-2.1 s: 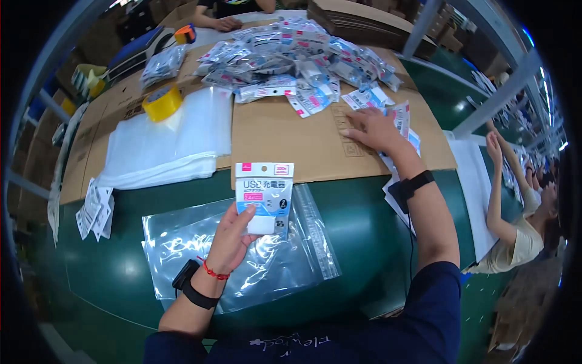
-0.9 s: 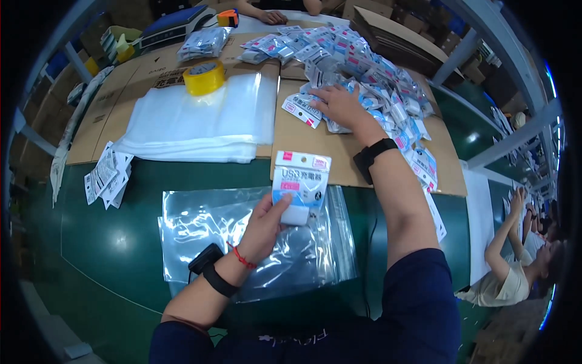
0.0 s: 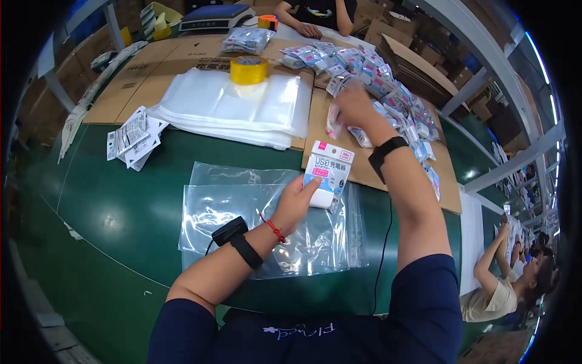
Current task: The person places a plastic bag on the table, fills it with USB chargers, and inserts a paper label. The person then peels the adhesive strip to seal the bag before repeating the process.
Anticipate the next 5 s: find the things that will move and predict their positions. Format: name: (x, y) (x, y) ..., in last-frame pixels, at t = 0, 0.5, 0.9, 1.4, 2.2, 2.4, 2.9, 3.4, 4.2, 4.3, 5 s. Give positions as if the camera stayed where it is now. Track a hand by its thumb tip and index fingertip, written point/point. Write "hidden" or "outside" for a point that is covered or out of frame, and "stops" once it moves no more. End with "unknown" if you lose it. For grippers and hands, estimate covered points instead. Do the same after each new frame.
USB charger packet bunch: (326, 176) (330, 176) (326, 176) (323, 176) (312, 179) (314, 184) (320, 186) (317, 188) (329, 199) (327, 210) (348, 175)
USB charger packet: (335, 118) (381, 151) (364, 172) (360, 175) (355, 172) (356, 178) (360, 186) (347, 179) (371, 198) (350, 197) (348, 175)
left hand: (320, 177)/(328, 177) (323, 176)/(330, 176) (333, 187)/(333, 175) (334, 190)/(329, 174) (328, 187)/(328, 175) (329, 191)/(329, 180) (333, 194)/(334, 184) (328, 187)/(330, 177) (323, 180)/(338, 187) (330, 188)/(343, 192) (321, 173)/(331, 172)
right hand: (346, 113)/(338, 102) (387, 147)/(386, 137) (375, 168)/(372, 154) (368, 174)/(365, 157) (381, 172)/(373, 158) (369, 178)/(363, 164) (360, 178)/(362, 172) (342, 189)/(349, 172) (389, 179)/(383, 166) (370, 180)/(367, 166) (358, 194)/(352, 175)

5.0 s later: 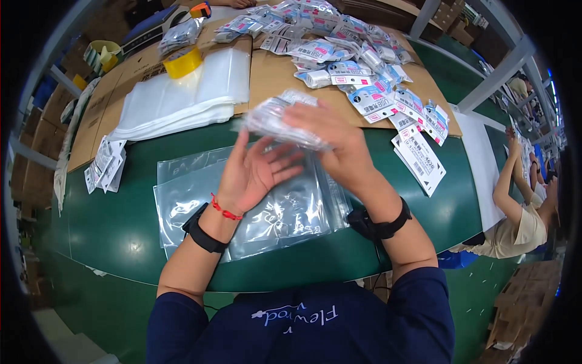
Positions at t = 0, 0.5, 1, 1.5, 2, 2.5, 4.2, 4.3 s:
USB charger packet bunch: (286, 123) (274, 160) (275, 152) (263, 144) (314, 121) (374, 139) (333, 208) (332, 206)
USB charger packet: (286, 123) (273, 152) (274, 147) hidden hidden hidden hidden hidden
clear plastic bag: (250, 207) (250, 207) (250, 207) (250, 207) (250, 207) (252, 202) (224, 183) (224, 183)
left hand: (260, 132)/(278, 128) (267, 146)/(268, 128) (266, 142)/(265, 121) (251, 126)/(254, 110) (248, 128)/(246, 115) (297, 189)/(291, 182) (303, 189)/(301, 185) (303, 189)/(302, 186)
right hand: (308, 141)/(289, 122) (322, 95)/(301, 81) (315, 88)/(312, 61) (281, 185)/(248, 160) (331, 105)/(322, 101) (384, 124)/(374, 121) (324, 197)/(317, 195) (323, 195)/(316, 193)

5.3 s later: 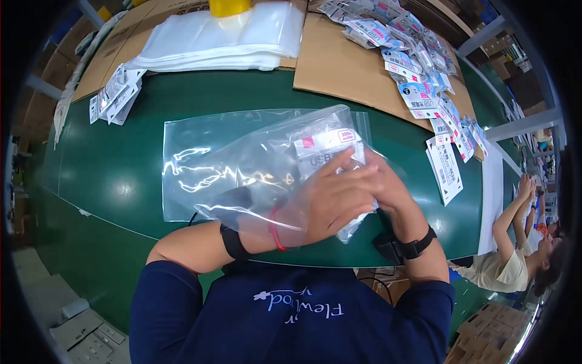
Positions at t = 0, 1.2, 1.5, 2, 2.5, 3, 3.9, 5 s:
USB charger packet bunch: (332, 168) (301, 150) (278, 137) (250, 117) (257, 109) (228, 117) (238, 123) (238, 123)
clear plastic bag: (277, 173) (296, 148) (293, 157) (300, 153) (299, 153) (307, 152) (328, 155) (328, 155)
USB charger packet bunch: hidden hidden hidden hidden hidden hidden (296, 115) (358, 147)
left hand: (366, 211)/(374, 198) (370, 261)/(390, 249) (373, 283)/(391, 274) (321, 166)/(321, 128) (271, 130)/(257, 92) (290, 158)/(283, 115) (299, 122)/(303, 109) (351, 151)/(348, 130)
right hand: (347, 165)/(338, 156) (317, 139)/(306, 133) (291, 133)/(289, 119) (296, 116)/(301, 99) (286, 116)/(284, 120) (375, 171)/(366, 159) (379, 68)/(397, 50) (420, 135)/(381, 102)

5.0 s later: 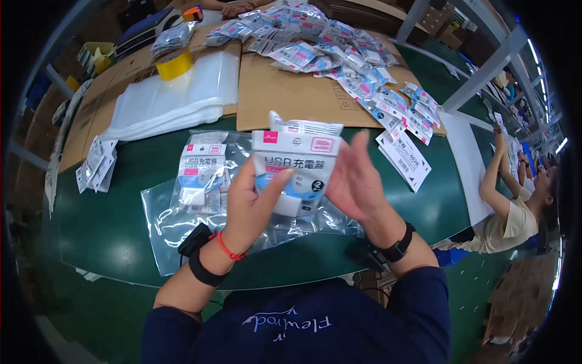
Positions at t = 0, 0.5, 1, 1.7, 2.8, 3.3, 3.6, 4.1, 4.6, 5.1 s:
USB charger packet bunch: (202, 175) (202, 175) (202, 175) (202, 175) (211, 169) (229, 179) (235, 179) (225, 180) (212, 156) (205, 166)
clear plastic bag: (268, 187) (268, 187) (279, 182) (270, 187) (263, 188) (255, 190) (258, 189) (254, 186) (271, 194) (279, 186)
USB charger packet bunch: (296, 168) (354, 170) (376, 184) (363, 199) (262, 183) (240, 165) (239, 166) (228, 167) (211, 155) (202, 163)
left hand: (289, 174)/(284, 157) (345, 171)/(338, 158) (332, 192)/(328, 189) (333, 206)/(330, 203) (358, 264)/(363, 251) (364, 277)/(366, 267) (360, 263)/(364, 249) (357, 252)/(365, 234) (241, 178)/(227, 140) (311, 239)/(322, 199)
right hand: (340, 140)/(306, 122) (367, 156)/(370, 135) (380, 159)/(375, 152) (356, 185)/(351, 176) (272, 174)/(271, 166) (254, 152)/(249, 150) (257, 152)/(254, 157) (249, 150)/(244, 143) (313, 205)/(297, 182) (392, 117)/(393, 99)

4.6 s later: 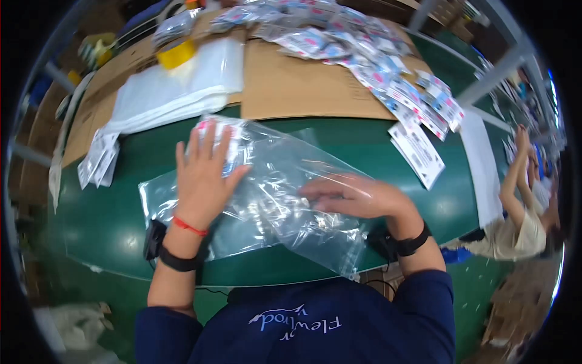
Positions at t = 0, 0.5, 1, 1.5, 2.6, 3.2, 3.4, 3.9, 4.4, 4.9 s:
USB charger packet bunch: (216, 146) (206, 157) stops
USB charger packet bunch: (215, 146) (203, 154) stops
USB charger packet bunch: hidden (403, 89) (351, 141) (296, 140) (316, 145) (281, 178) (274, 175) (272, 172) (275, 175) (254, 155)
USB charger packet: hidden (376, 77) (376, 77) (376, 77) (376, 77) (377, 76) (358, 86) (353, 93) (369, 97) (267, 158)
left hand: (246, 170)/(231, 130) (318, 235)/(331, 194) (338, 165)/(347, 120) (271, 127)/(288, 117) (268, 153)/(268, 132) (266, 167)/(256, 122) (263, 170)/(247, 122) (255, 163)/(245, 121) (253, 158)/(245, 118) (252, 143)/(243, 117)
right hand: (321, 201)/(305, 176) (407, 109)/(409, 91) (367, 126)/(352, 89) (321, 166)/(319, 139) (341, 162)/(329, 141) (375, 94)/(375, 81) (334, 108)/(334, 95) (374, 114)/(360, 94) (365, 117)/(365, 93) (315, 196)/(290, 177)

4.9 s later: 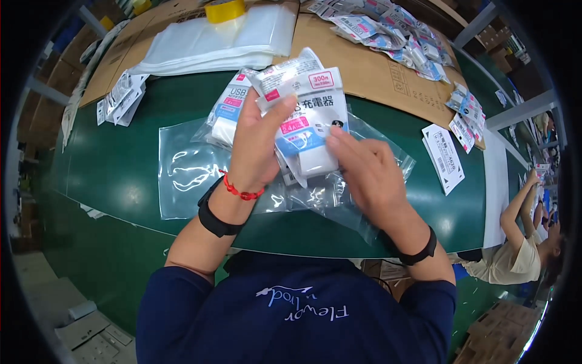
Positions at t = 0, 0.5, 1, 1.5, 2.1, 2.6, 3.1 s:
USB charger packet bunch: (229, 111) (229, 111) (229, 111) (229, 111) (229, 111) (245, 117) (253, 116)
clear plastic bag: (309, 159) (309, 159) (309, 159) (309, 156) (313, 153) (304, 155) (302, 149)
USB charger packet bunch: (229, 108) (229, 108) (229, 108) (229, 108) (229, 108) (242, 110) (249, 110)
USB charger packet bunch: (296, 116) (303, 119) (342, 136) (445, 152) (385, 215) (364, 186) (325, 160)
USB charger packet: (306, 123) (307, 119) (343, 145) (450, 151) (383, 213) (366, 181) (326, 154)
left hand: (299, 103)/(290, 79) (287, 100)/(282, 75) (337, 115)/(321, 65) (361, 192)/(356, 185) (371, 198)/(371, 197) (359, 266)/(353, 264) (369, 248)/(373, 259)
right hand: (347, 170)/(329, 144) (354, 167)/(346, 162) (382, 150)/(378, 117) (458, 157)/(454, 143) (382, 203)/(374, 188) (372, 173)/(359, 161) (343, 149)/(337, 142)

